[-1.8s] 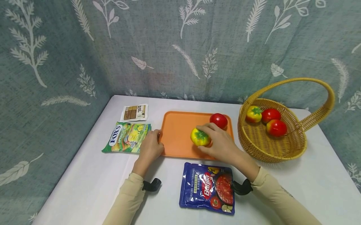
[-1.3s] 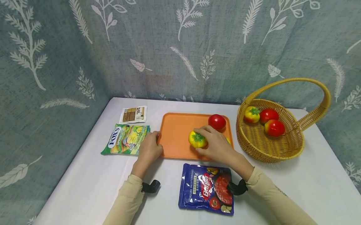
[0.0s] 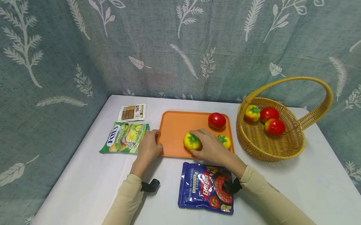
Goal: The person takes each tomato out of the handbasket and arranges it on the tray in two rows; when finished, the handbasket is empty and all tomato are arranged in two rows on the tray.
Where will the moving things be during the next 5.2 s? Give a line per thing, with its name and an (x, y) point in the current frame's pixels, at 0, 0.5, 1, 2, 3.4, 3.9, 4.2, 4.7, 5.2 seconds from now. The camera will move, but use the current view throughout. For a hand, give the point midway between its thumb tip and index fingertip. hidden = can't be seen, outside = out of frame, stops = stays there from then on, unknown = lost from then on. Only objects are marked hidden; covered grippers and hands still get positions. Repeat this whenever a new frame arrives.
right hand: (186, 141) (185, 141) (186, 142) (203, 141) (244, 127) (252, 122) (253, 117) (254, 110) (253, 107)

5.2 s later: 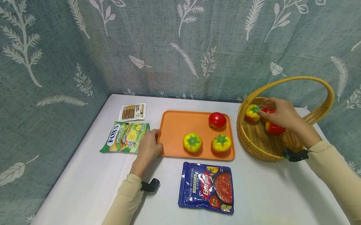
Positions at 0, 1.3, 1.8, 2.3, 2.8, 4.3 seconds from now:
yellow-red tomato with green stem: (253, 113) (251, 113) (254, 114) (257, 113) (261, 114) (267, 123)
right hand: (254, 107) (243, 111) (245, 112) (249, 112) (252, 113) (257, 122)

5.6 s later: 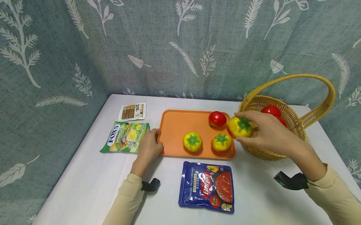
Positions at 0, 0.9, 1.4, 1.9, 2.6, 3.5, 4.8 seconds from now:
yellow-red tomato with green stem: (240, 128) (230, 128) (225, 132) (217, 133) (203, 135) (187, 132) (171, 136)
right hand: (231, 127) (221, 128) (216, 132) (207, 132) (194, 136) (178, 133) (163, 136)

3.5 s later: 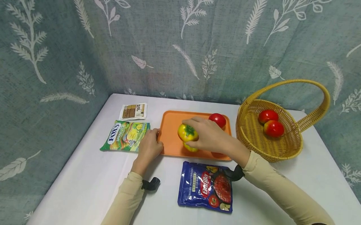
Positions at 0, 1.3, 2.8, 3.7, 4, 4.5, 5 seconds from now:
yellow-red tomato with green stem: (188, 132) (172, 136) stops
right hand: (179, 133) (165, 136) (162, 135) (182, 138) (190, 141) (211, 146) (228, 151)

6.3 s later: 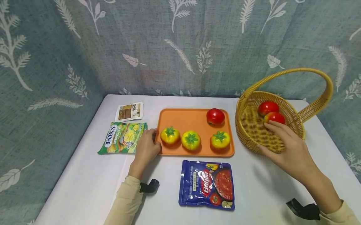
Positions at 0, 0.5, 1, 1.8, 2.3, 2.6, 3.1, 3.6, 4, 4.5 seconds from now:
right hand: (256, 137) (269, 126) (273, 119) (270, 114) (270, 111) (268, 114) (267, 122) (268, 127) (265, 127) (262, 124)

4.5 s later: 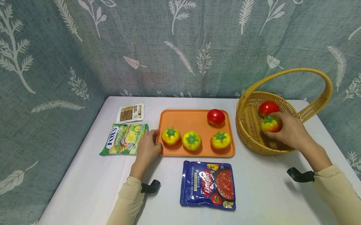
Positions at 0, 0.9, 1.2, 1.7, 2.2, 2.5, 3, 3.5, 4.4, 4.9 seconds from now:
yellow-red tomato with green stem: (271, 124) (261, 122) (255, 122) (243, 121) (234, 117) (229, 115) (219, 114) (212, 114) (198, 114) (193, 116)
right hand: (262, 124) (253, 122) (246, 122) (235, 122) (226, 118) (221, 116) (212, 115) (205, 114) (191, 114) (186, 116)

